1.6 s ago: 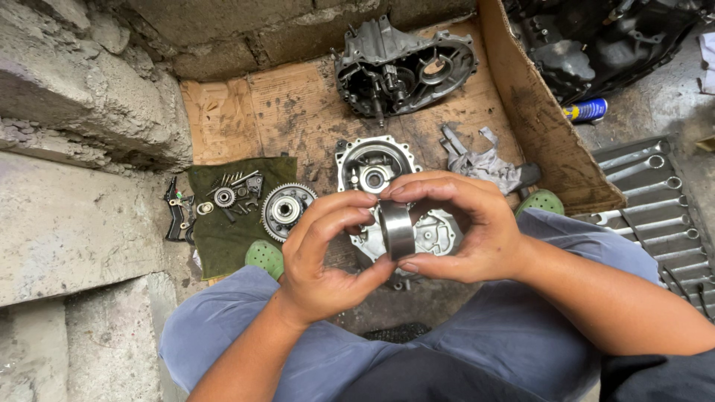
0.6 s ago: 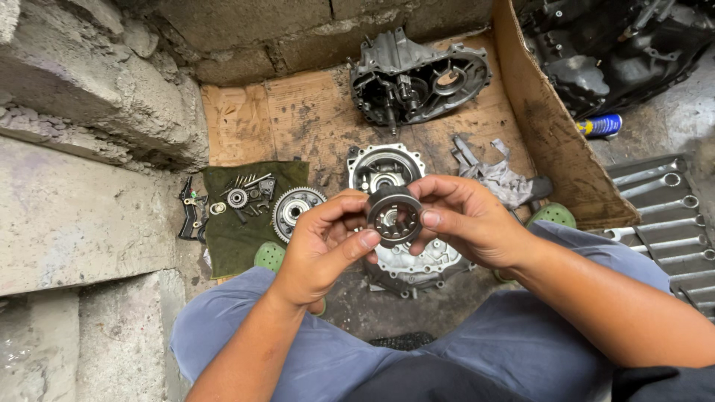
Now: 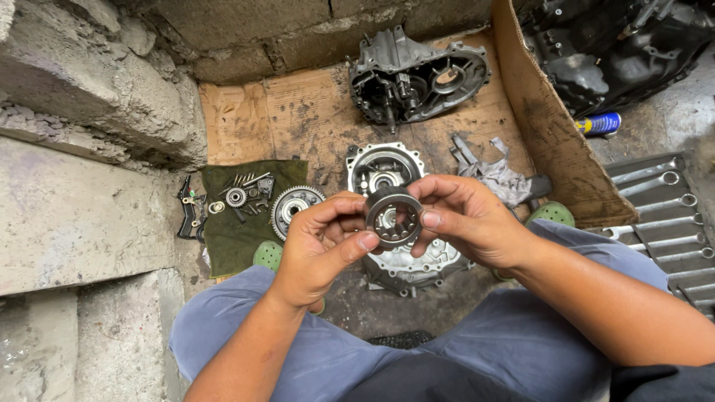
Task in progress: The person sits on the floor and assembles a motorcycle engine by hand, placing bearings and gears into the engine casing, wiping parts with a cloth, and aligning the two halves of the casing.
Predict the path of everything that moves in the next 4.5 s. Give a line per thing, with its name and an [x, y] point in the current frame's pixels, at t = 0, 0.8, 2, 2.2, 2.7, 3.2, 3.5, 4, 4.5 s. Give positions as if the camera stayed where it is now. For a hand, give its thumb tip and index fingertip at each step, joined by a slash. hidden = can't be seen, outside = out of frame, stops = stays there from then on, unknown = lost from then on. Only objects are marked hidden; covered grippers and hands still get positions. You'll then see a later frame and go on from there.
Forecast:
steel roller bearing: [394, 218] [464, 141] [377, 249] [361, 257] [305, 260] [294, 254] [303, 249] [320, 251] [310, 254]
left hand: [369, 241]/[371, 211] [330, 205]/[328, 183] [376, 286]/[366, 238] [369, 280]/[361, 243] [320, 273]/[301, 240] [310, 264]/[291, 234] [318, 258]/[299, 229] [333, 262]/[316, 229] [323, 266]/[305, 234]
right hand: [426, 215]/[406, 205] [489, 143]/[477, 131] [389, 243]/[389, 236] [375, 249]/[371, 243] [396, 261]/[405, 257] [396, 260]/[406, 256] [396, 261]/[407, 250] [398, 261]/[407, 249] [406, 259]/[409, 247]

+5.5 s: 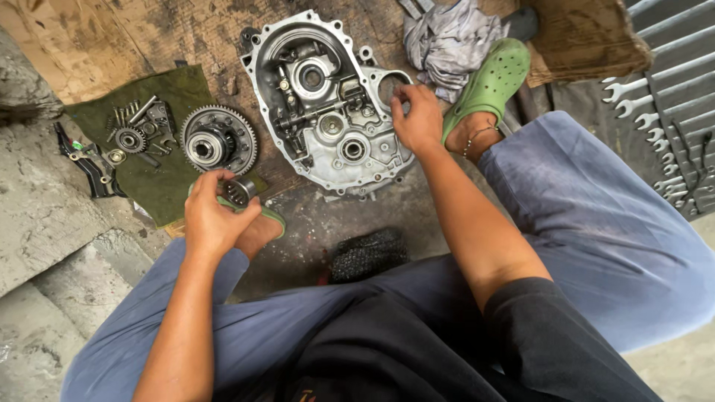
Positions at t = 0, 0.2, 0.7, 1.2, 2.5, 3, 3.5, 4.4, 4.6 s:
steel roller bearing: [236, 191] [237, 180] [224, 180] [227, 226] [119, 319] [139, 304] [176, 279] [162, 282] [144, 280]
silver engine casing half: [330, 109] [323, 104] [317, 106] [317, 102] [319, 105] [318, 104] [316, 104] [315, 110] [315, 109]
left hand: [253, 201]/[230, 177] [254, 190]/[232, 164] [241, 188]/[217, 163] [244, 234]/[218, 209] [145, 321]/[97, 308] [165, 304]/[117, 291] [201, 281]/[162, 263] [188, 284]/[145, 267] [172, 282]/[126, 267]
right hand: [394, 100]/[398, 92] [377, 101]/[382, 92] [365, 98]/[370, 92] [335, 132]/[364, 96] [333, 152]/[339, 130] [335, 152]/[337, 127] [336, 154]/[337, 129] [359, 134]/[366, 122] [356, 130]/[366, 120]

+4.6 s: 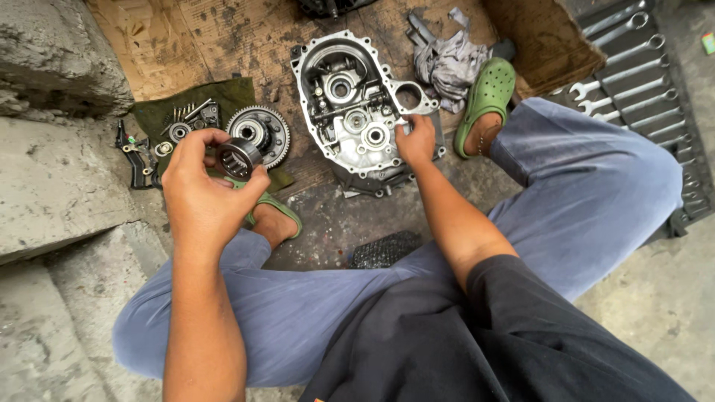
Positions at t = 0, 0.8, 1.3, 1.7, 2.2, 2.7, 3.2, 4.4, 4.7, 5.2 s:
steel roller bearing: [238, 159] [262, 102] [234, 120] [212, 130] [215, 124] [203, 151] [200, 150] [170, 123] [57, 140] [143, 177]
left hand: [260, 167]/[228, 141] [285, 120]/[260, 78] [260, 131]/[234, 94] [246, 134]/[214, 97] [186, 120]/[224, 113] [171, 129]/[235, 134] [171, 126]/[236, 128] [197, 129]/[165, 97] [98, 136]/[49, 118] [168, 179]/[139, 169]

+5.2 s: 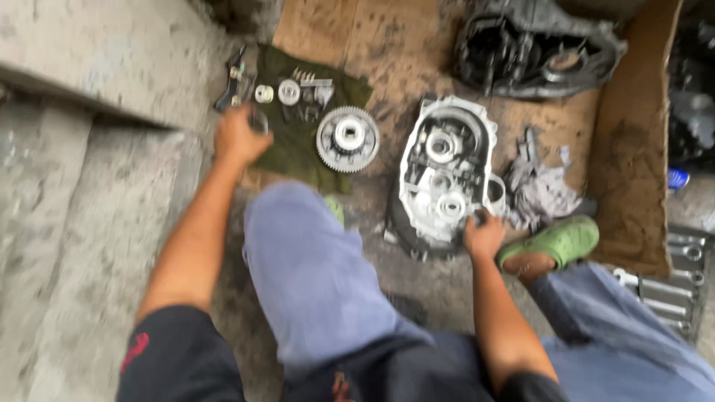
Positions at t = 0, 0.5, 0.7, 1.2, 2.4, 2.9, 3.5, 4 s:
steel roller bearing: [257, 121] [271, 160] [272, 162] [268, 157] stops
left hand: [270, 133]/[254, 109] [279, 168]/[266, 152] [280, 169]/[266, 152] [264, 105]/[247, 82] [367, 140]/[362, 111] [326, 140]/[314, 113] [266, 134]/[255, 112] [244, 89]/[240, 80]
right hand: [468, 212]/[478, 205] [470, 218]/[477, 213] [469, 220]/[476, 214] [467, 211]/[475, 207] [463, 200]/[468, 198] [459, 203]/[462, 202] [459, 208]/[462, 205] [463, 205]/[467, 209]

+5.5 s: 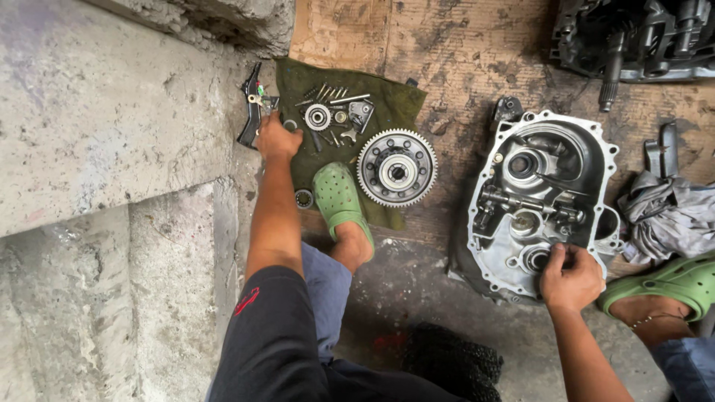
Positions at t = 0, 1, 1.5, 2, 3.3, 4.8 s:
thin metal washers: [288, 125] [287, 129] [399, 130] [556, 324] [470, 303] [508, 340]
silver engine casing half: [538, 207] [536, 206] [548, 218] stops
left hand: [299, 129]/[278, 110] [296, 130]/[285, 129] [405, 132]/[401, 128] [555, 343]/[549, 326] [455, 293]/[453, 280] [496, 340]/[494, 321]
right hand: [557, 248]/[562, 254] [559, 248]/[566, 250] [536, 222]/[537, 216] [558, 311]/[546, 287] [474, 315]/[468, 302] [527, 337]/[519, 325]

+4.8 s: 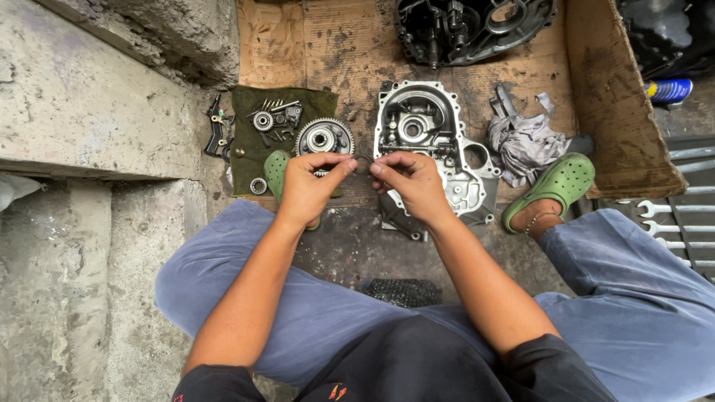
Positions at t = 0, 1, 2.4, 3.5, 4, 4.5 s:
thin metal washers: [361, 165] [376, 176] [356, 165] [371, 171] [416, 114] [437, 76]
left hand: [353, 166]/[352, 159] [367, 175]/[370, 161] [350, 159]/[355, 150] [352, 169]/[363, 170] [409, 122]/[405, 116] [432, 73]/[431, 70]
right hand: [377, 168]/[375, 167] [381, 174]/[378, 181] [371, 176]/[368, 168] [382, 173]/[382, 166] [424, 116]/[424, 111] [445, 70]/[445, 68]

